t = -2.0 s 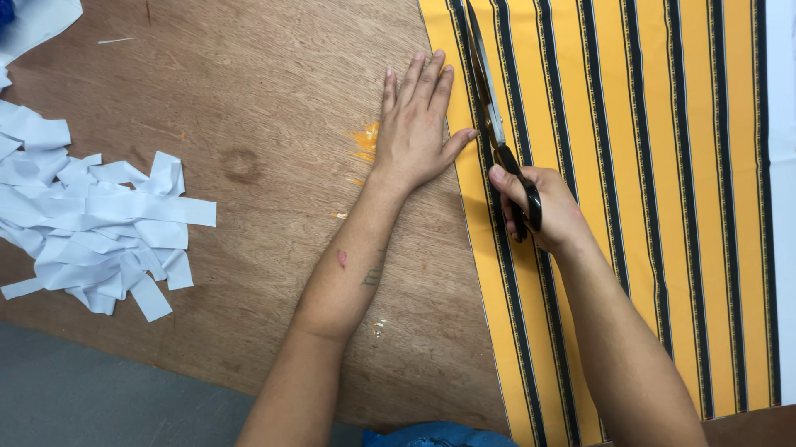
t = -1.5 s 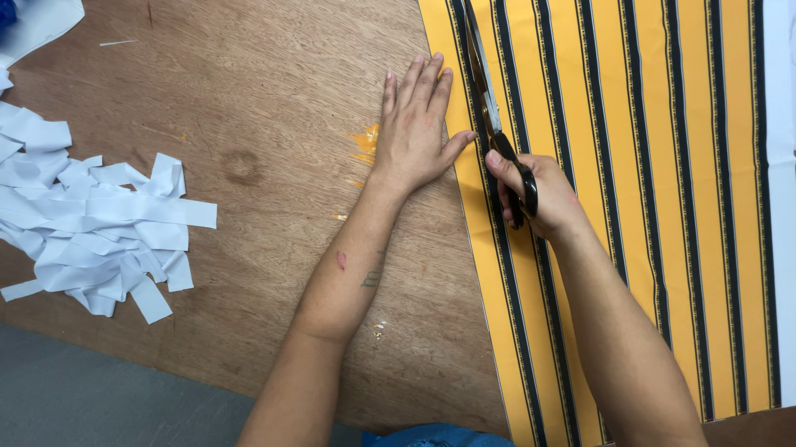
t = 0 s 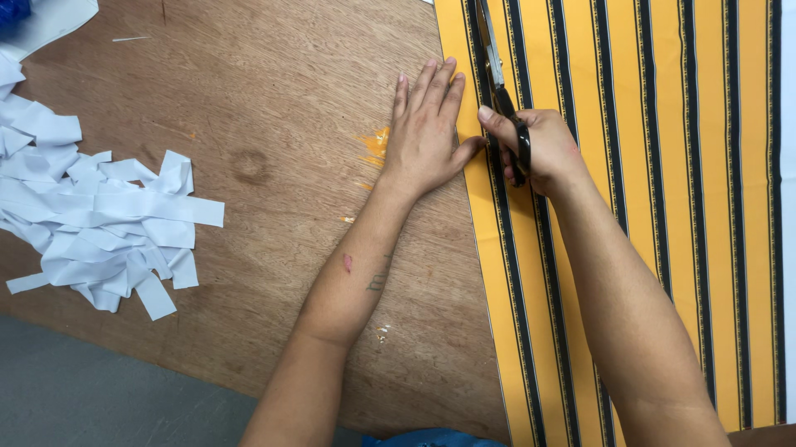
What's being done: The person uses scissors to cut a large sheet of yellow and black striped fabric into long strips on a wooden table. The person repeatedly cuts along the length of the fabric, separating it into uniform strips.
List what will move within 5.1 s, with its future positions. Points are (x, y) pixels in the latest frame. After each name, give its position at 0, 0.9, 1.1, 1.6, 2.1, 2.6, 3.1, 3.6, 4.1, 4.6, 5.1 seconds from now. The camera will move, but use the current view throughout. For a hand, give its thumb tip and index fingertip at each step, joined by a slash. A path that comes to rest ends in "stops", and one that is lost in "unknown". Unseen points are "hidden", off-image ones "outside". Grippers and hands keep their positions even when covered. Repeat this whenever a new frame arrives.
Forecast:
large black-handled scissors: (495, 68) (497, 57) (527, 122) outside outside outside (738, 441) (725, 415) (597, 440) (566, 431) (566, 427)
yellow and black fabric strip: hidden hidden hidden (464, 232) (467, 305) (440, 214) outside outside hidden hidden hidden
left hand: (481, 141)/(456, 74) (484, 141)/(461, 72) (487, 146)/(464, 76) (472, 135)/(460, 128) (518, 396)/(529, 352) (499, 274)/(485, 270) outside (544, 414)/(557, 394) (546, 405)/(562, 385) (540, 392)/(545, 359) (541, 395)/(539, 356)
right hand: (482, 109)/(502, 147) (477, 105)/(500, 139) (516, 179)/(525, 203) outside outside outside (676, 444)/(666, 446) (658, 418)/(653, 420) outside outside outside

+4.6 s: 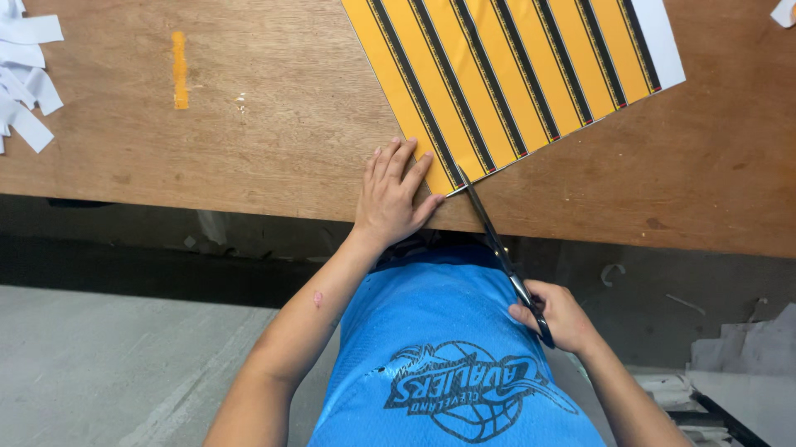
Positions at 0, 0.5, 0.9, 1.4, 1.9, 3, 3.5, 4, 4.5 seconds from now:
large black-handled scissors: (501, 252) (498, 246) (504, 247) (507, 251) (504, 243) (497, 222) (482, 192) (484, 194) (465, 160)
right hand: (509, 310)/(528, 312) (506, 302)/(526, 308) (510, 305)/(532, 309) (512, 308)/(534, 314) (513, 300)/(528, 304) (505, 277)/(521, 285) (486, 243)/(501, 256) (486, 246)/(507, 260) (474, 210)/(489, 226)

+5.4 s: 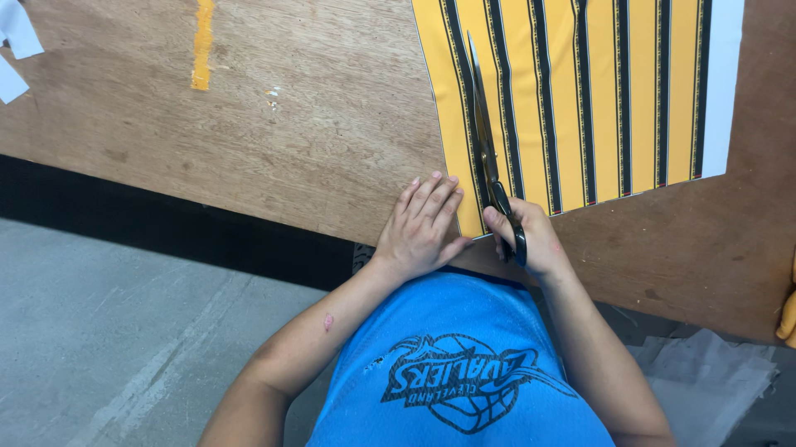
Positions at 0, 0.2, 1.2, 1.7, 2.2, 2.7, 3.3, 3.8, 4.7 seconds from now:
large black-handled scissors: (489, 159) (486, 157) (477, 142) (474, 116) (469, 96) (460, 52) (462, 40) (460, 41) outside
left hand: (468, 242)/(458, 190) (466, 240)/(457, 187) (448, 137)/(428, 71) (449, 135)/(429, 69) (449, 133)/(429, 67) (451, 134)/(430, 71) (448, 133)/(429, 67) (448, 131)/(429, 68) (446, 125)/(428, 60)
right hand: (486, 211)/(494, 229) (477, 209)/(487, 225) (471, 193)/(481, 210) (471, 169)/(480, 189) (460, 151)/(472, 172) (458, 106)/(471, 136) (466, 95)/(475, 125) (450, 102)/(464, 125) (438, 37)/(454, 68)

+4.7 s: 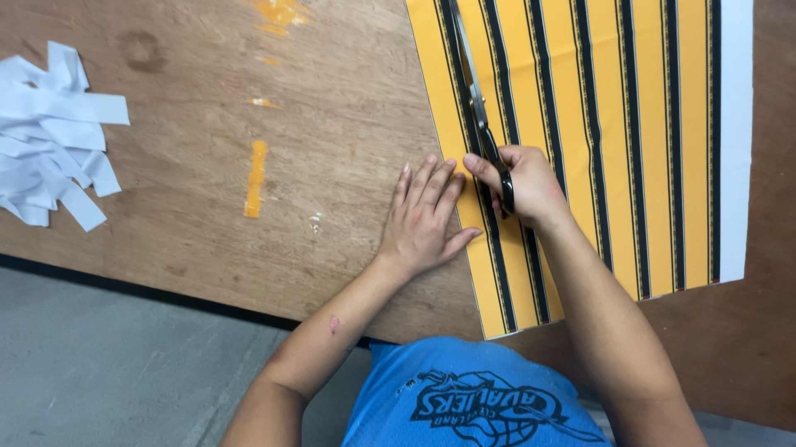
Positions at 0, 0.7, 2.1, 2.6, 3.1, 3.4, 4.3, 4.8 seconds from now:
large black-handled scissors: (479, 107) (478, 79) (464, 34) outside outside outside outside outside
left hand: (475, 233)/(457, 176) (431, 32)/outside (434, 26)/outside (433, 25)/outside (432, 25)/outside (432, 24)/outside stops
right hand: (467, 159)/(481, 182) (473, 131)/(489, 165) (454, 92)/(476, 123) (454, 41)/(474, 84) (440, 44)/(465, 81) (445, 20)/(470, 67) outside/(462, 14) outside

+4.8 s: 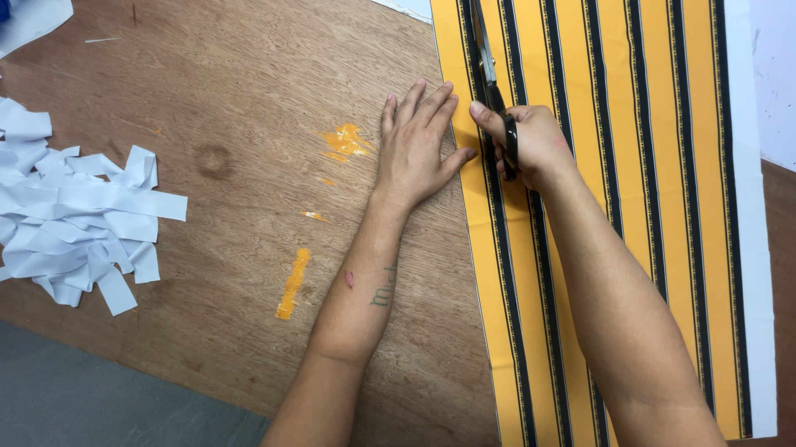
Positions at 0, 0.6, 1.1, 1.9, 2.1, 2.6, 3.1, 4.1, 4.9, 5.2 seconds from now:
large black-handled scissors: (486, 63) (485, 48) (592, 177) outside outside outside outside outside outside outside
yellow and black fabric strip: hidden hidden (473, 198) (459, 298) (453, 312) (316, 231) outside stops
left hand: (470, 156)/(452, 97) (470, 156)/(450, 97) (465, 138)/(458, 108) (458, 374)/(470, 327) (452, 375)/(460, 357) (322, 235)/(307, 228) (773, 417)/outside (513, 388)/(525, 350) (507, 385)/(520, 353) (503, 380)/(515, 347)
right hand: (472, 105)/(494, 142) (470, 79)/(494, 121) (574, 245)/(570, 262) outside outside outside outside outside outside outside

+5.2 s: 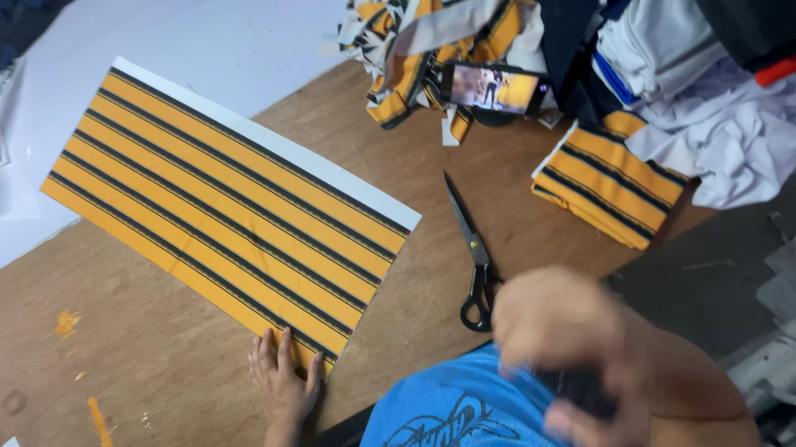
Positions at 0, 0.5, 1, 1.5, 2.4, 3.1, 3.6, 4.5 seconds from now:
large black-handled scissors: (476, 247) (476, 247) (476, 247) (476, 247) (476, 247) (476, 247) (476, 247) (497, 236)
yellow and black striped fabric sheet: (234, 209) (234, 209) (234, 209) (234, 209) (234, 209) (224, 241) (226, 244) (244, 263)
small black handheld device: (580, 391) (570, 278) (563, 202) (558, 143) hidden hidden hidden hidden
left hand: (320, 354)/(285, 329) (322, 353)/(288, 329) (323, 351)/(289, 327) (323, 357)/(288, 331) (320, 357)/(290, 335) (137, 224)/(108, 209) (137, 228)/(112, 216) (365, 375)/(338, 341)
right hand: (554, 400)/(536, 373) outside outside (516, 170)/(548, 134) (383, 334)/(384, 317) (331, 408)/(341, 370) (344, 421)/(348, 391) (513, 287)/(531, 274)

